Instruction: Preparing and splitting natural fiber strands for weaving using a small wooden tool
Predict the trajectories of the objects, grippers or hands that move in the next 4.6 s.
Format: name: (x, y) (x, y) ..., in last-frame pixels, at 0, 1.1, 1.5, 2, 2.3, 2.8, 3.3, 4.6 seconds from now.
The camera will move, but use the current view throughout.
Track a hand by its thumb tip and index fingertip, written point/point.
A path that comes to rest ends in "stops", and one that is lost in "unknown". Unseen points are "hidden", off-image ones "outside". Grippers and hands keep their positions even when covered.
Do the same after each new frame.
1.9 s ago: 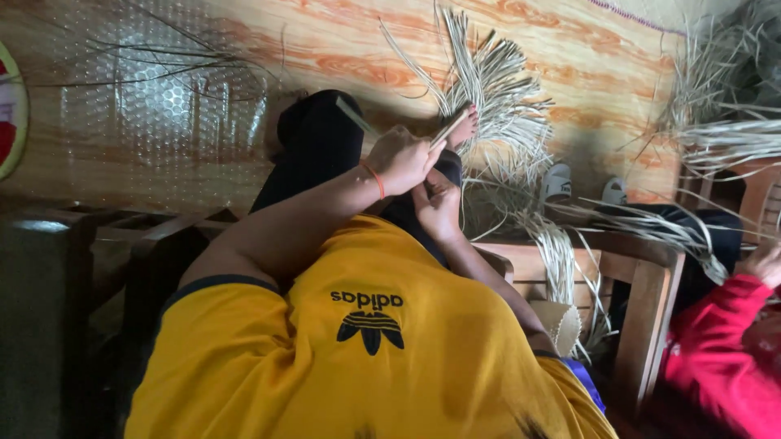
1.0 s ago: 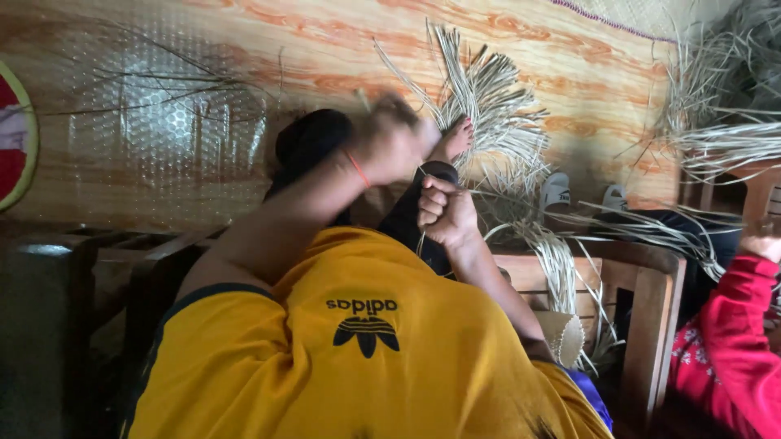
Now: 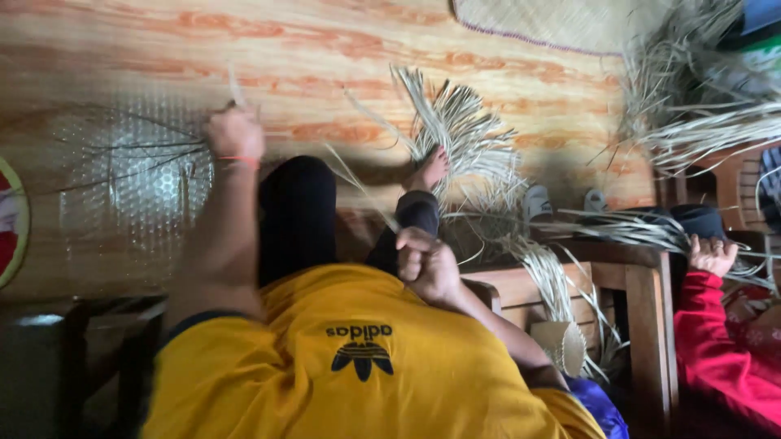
small flat wooden tool: (236, 95) (314, 124) (340, 144) (373, 168) (333, 133) (367, 159) (412, 194) (415, 158)
single pale fiber strand: (372, 201) (355, 207) (459, 242) (453, 252) (363, 228) (402, 190) (396, 270) (405, 196)
left hand: (270, 108)/(266, 115) (315, 137)/(315, 140) (377, 166)/(362, 172) (374, 175)/(369, 191) (342, 141)/(327, 157) (381, 158)/(369, 154) (415, 193)/(398, 199) (416, 169)/(397, 191)
right hand: (401, 235)/(399, 239) (371, 235)/(370, 244) (378, 218)/(377, 220) (375, 233)/(375, 241) (374, 237)/(375, 250) (416, 204)/(411, 212) (398, 216)/(407, 229) (404, 205)/(400, 210)

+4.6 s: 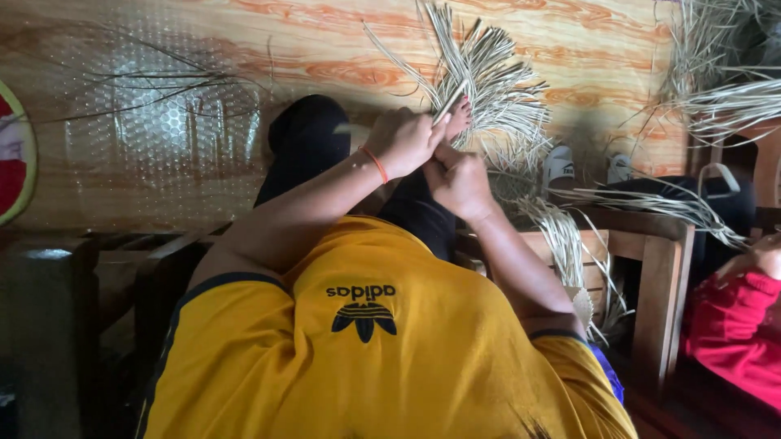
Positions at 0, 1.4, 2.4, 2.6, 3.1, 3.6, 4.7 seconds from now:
small flat wooden tool: (447, 106) (392, 92) (251, 59) (305, 78) (444, 141) (444, 136) (441, 144)
single pale fiber strand: (432, 149) (418, 159) (410, 139) (415, 149) (424, 187) (433, 185) (425, 201)
left hand: (447, 119)/(422, 142) (432, 121)/(422, 131) (266, 65)/(278, 88) (325, 102)/(340, 106) (439, 154)/(420, 163) (449, 152)/(455, 144) (436, 158)/(422, 168)
right hand: (430, 159)/(426, 164) (434, 128)/(432, 125) (429, 165)/(427, 174) (425, 160)/(428, 176) (417, 187)/(415, 193) (425, 182)/(424, 185) (418, 200)/(416, 204)

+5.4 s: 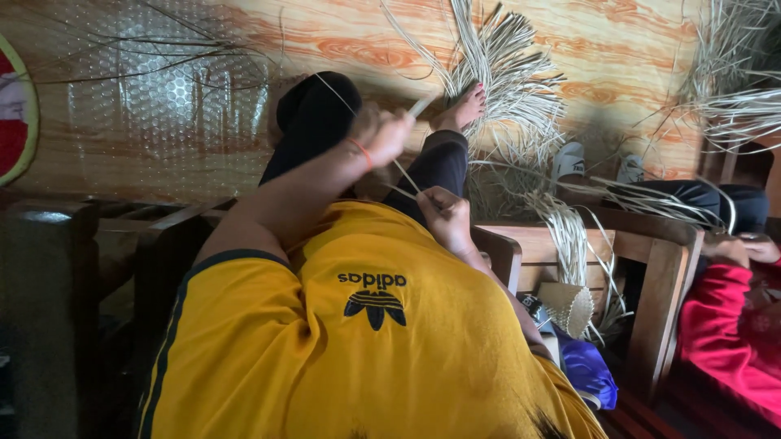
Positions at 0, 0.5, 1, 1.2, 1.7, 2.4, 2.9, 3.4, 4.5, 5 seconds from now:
small flat wooden tool: (415, 111) (364, 28) (385, 124) (385, 116) (376, 92) (353, 58) (390, 63) (433, 137) (449, 161) (446, 154)
single pale fiber strand: (400, 171) (400, 166) (404, 135) (406, 132) (403, 128) (394, 116) (415, 138) (446, 133) (481, 156) (490, 158)
left hand: (411, 121)/(400, 124) (353, 42)/(346, 45) (408, 150)/(406, 158) (412, 141)/(406, 153) (408, 112)/(408, 120) (395, 78)/(395, 82) (412, 84)/(412, 113) (451, 148)/(425, 179) (472, 166)/(438, 192) (465, 162)/(456, 184)
right hand: (422, 194)/(419, 201) (419, 190)/(417, 198) (410, 162)/(404, 165) (409, 162)/(403, 167) (403, 166)/(398, 178) (405, 182)/(401, 194) (419, 180)/(413, 186) (439, 155)/(435, 151) (473, 160)/(470, 149) (480, 161)/(479, 149)

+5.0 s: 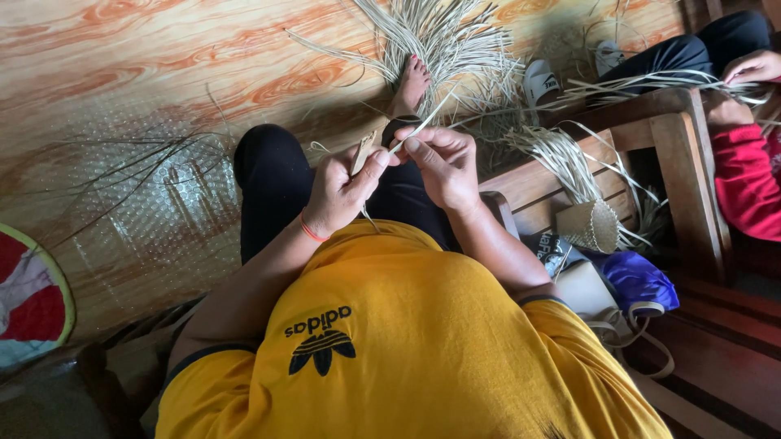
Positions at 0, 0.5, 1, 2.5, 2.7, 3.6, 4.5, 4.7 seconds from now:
small flat wooden tool: (364, 155) (371, 159) (391, 167) (383, 181) (379, 182) (367, 196) (383, 116) (426, 87)
single pale fiber strand: (409, 137) (408, 132) (415, 125) (415, 136) (416, 136) (414, 139) (431, 115) (449, 102)
left hand: (384, 153)/(388, 176) (390, 149)/(392, 167) (392, 144)/(397, 152) (393, 158)/(399, 164) (391, 160)/(396, 167) (381, 177)/(388, 186) (408, 127)/(404, 129) (448, 111)/(435, 118)
right hand: (405, 143)/(400, 132) (402, 145)/(398, 139) (407, 136)/(402, 131) (427, 120)/(424, 116) (436, 114)/(434, 110) (461, 67)/(459, 67) (490, 34)/(486, 36) (498, 27)/(494, 24)

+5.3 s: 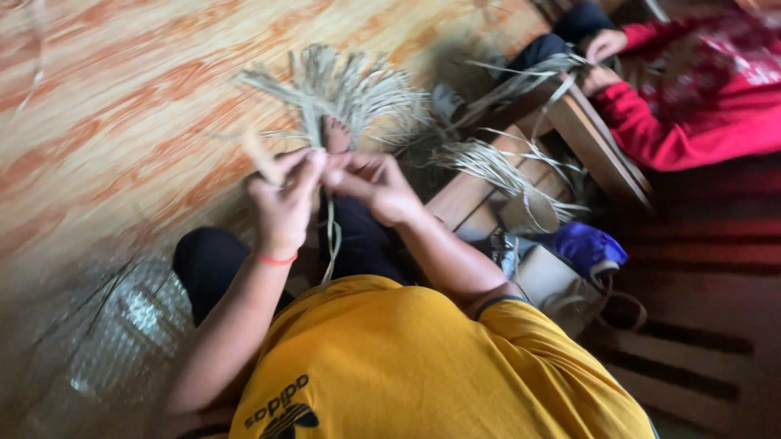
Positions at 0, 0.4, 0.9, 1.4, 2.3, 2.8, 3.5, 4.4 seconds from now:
small flat wooden tool: (261, 159) (270, 177) (251, 194) (211, 185) (207, 190) (220, 182) (289, 209) (323, 252)
single pale fiber strand: (330, 213) (316, 166) (276, 166) (267, 193) (260, 209) (287, 202) (294, 185) (316, 204)
left hand: (314, 155)/(316, 151) (322, 172)/(320, 170) (288, 178)/(289, 174) (249, 169)/(246, 165) (230, 180)/(233, 178) (247, 175)/(268, 189) (293, 206)/(300, 216) (313, 230)/(317, 239)
right hand: (327, 176)/(325, 172) (325, 179)/(322, 179) (307, 200)/(300, 203) (300, 227)/(296, 235) (310, 250)/(307, 257) (318, 227)/(314, 232) (303, 189)/(301, 193) (317, 167)/(314, 167)

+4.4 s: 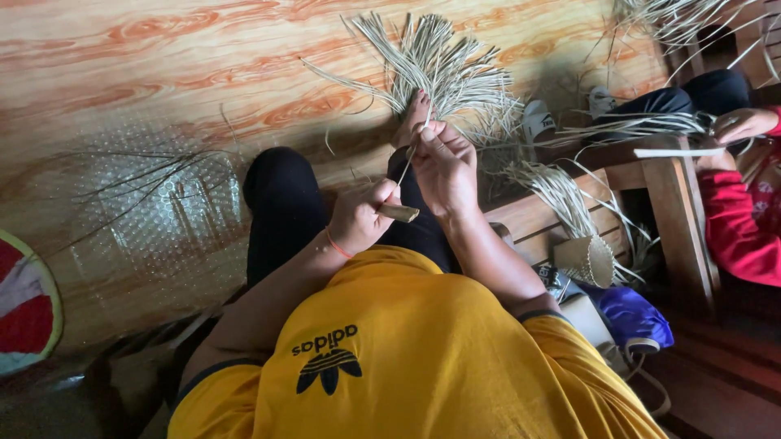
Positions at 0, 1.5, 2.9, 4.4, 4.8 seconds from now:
small flat wooden tool: (397, 212) (400, 221) (322, 114) (365, 128) (369, 152)
single pale fiber strand: (409, 165) (416, 175) (380, 173) (380, 201) (385, 140)
left hand: (396, 188)/(395, 198) (399, 210)/(396, 212) (377, 116)/(382, 115) (388, 133)/(392, 145) (385, 149)/(392, 166)
right hand: (425, 129)/(422, 128) (446, 74)/(442, 79) (379, 137)/(380, 141) (387, 165)/(384, 168) (406, 144)/(401, 139)

